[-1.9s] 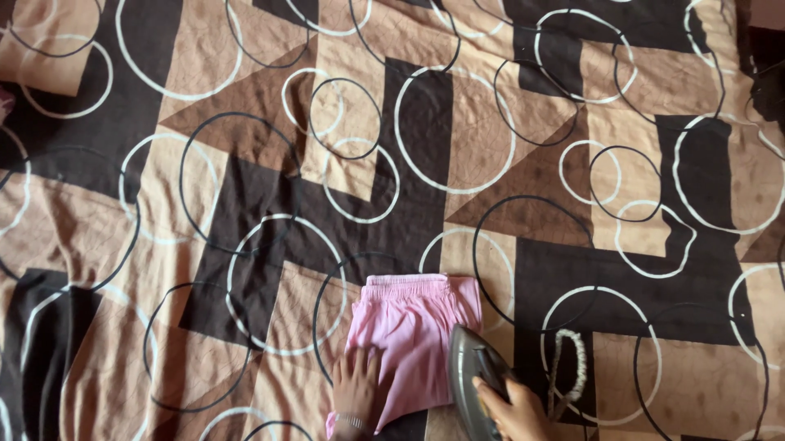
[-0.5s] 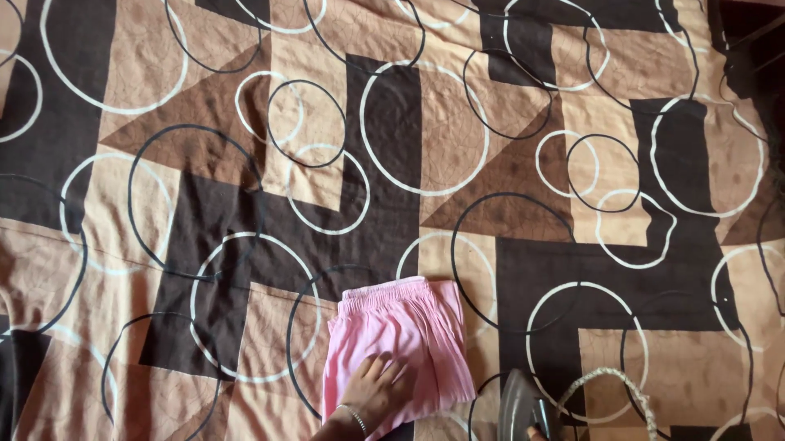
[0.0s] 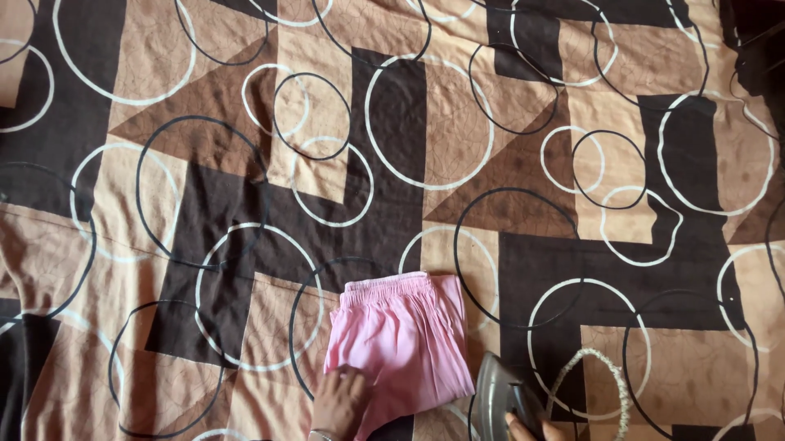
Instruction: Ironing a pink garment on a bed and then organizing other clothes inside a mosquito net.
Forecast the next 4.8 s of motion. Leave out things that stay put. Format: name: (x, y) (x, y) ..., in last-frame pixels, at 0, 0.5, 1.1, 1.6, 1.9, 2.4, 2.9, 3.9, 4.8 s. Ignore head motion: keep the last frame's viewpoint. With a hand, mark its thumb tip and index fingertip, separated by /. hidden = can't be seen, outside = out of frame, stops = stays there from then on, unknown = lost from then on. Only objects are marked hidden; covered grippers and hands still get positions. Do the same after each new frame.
dark corded clothes iron: hidden (485, 394) (469, 369) (444, 354) (455, 359) (467, 383) (522, 394) (495, 363) (497, 398)
left hand: (371, 391)/(370, 372) (377, 381)/(368, 376) (386, 379)/(378, 374) (380, 387)/(374, 382) (382, 387)/(376, 384) (381, 386)/(374, 384) (445, 432)/(438, 422) (412, 390)/(389, 354) (394, 393)/(380, 323)

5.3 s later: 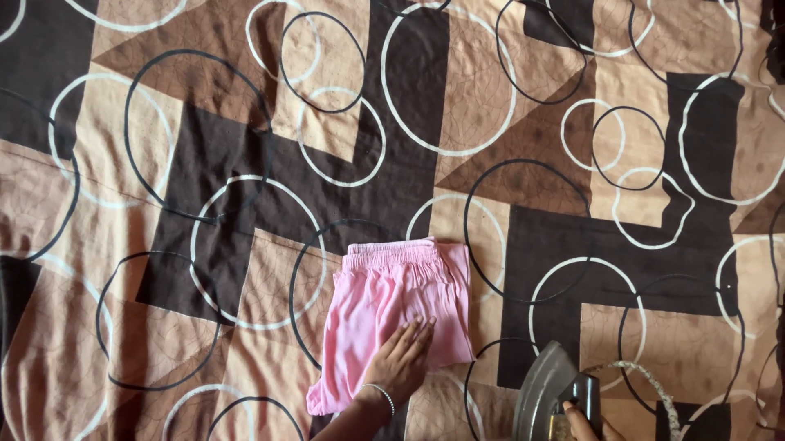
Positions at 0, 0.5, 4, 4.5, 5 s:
dark corded clothes iron: (554, 396) (517, 353) hidden hidden (413, 283)
pink garment: (395, 314) (395, 314) (389, 267) (390, 265) (371, 262)
left hand: (417, 360)/(428, 324) (407, 365)/(409, 334) (427, 214)/(420, 194) (409, 218)/(408, 201) (395, 227)/(389, 222)
right hand: (577, 415)/(569, 403) (519, 372)/(516, 359) unknown

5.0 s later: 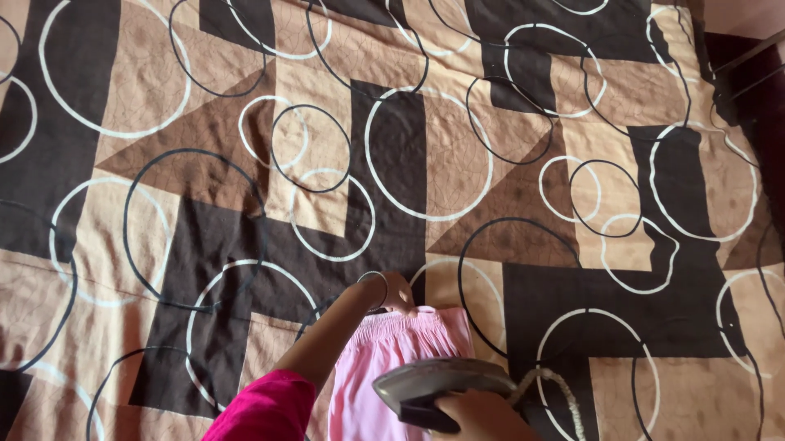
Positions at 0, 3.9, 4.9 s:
dark corded clothes iron: (442, 390) hidden (571, 427)
pink garment: (395, 361) (450, 435) (583, 377)
left hand: (416, 318)/(409, 310) (366, 383)/(363, 385) (308, 375)/(300, 362)

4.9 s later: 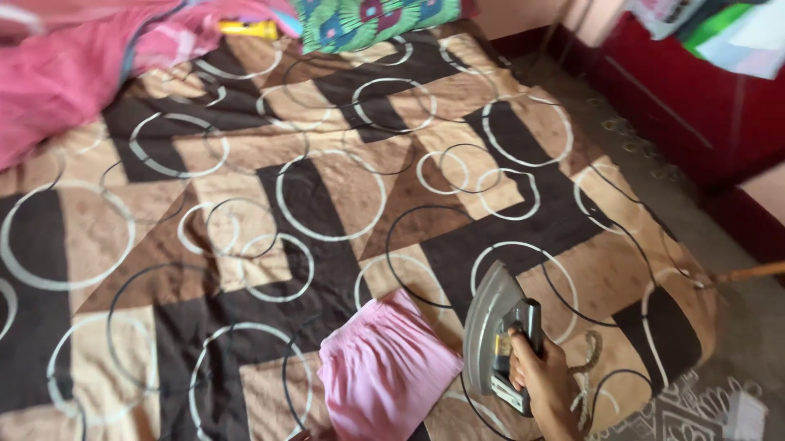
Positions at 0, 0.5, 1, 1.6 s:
dark corded clothes iron: (500, 337) (592, 293) (688, 337) outside
left hand: (324, 429)/(313, 421) (409, 368)/(401, 354) unknown
right hand: (510, 332)/(515, 348) (594, 321)/(590, 332) (687, 369)/(676, 387) outside

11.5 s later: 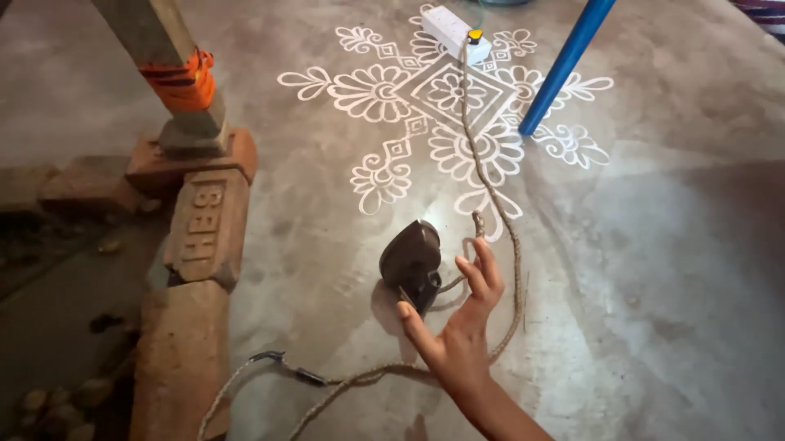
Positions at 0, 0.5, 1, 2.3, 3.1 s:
right hand: (405, 301)/(465, 254) (401, 299)/(454, 248) (390, 316)/(438, 266) outside outside/(221, 406)

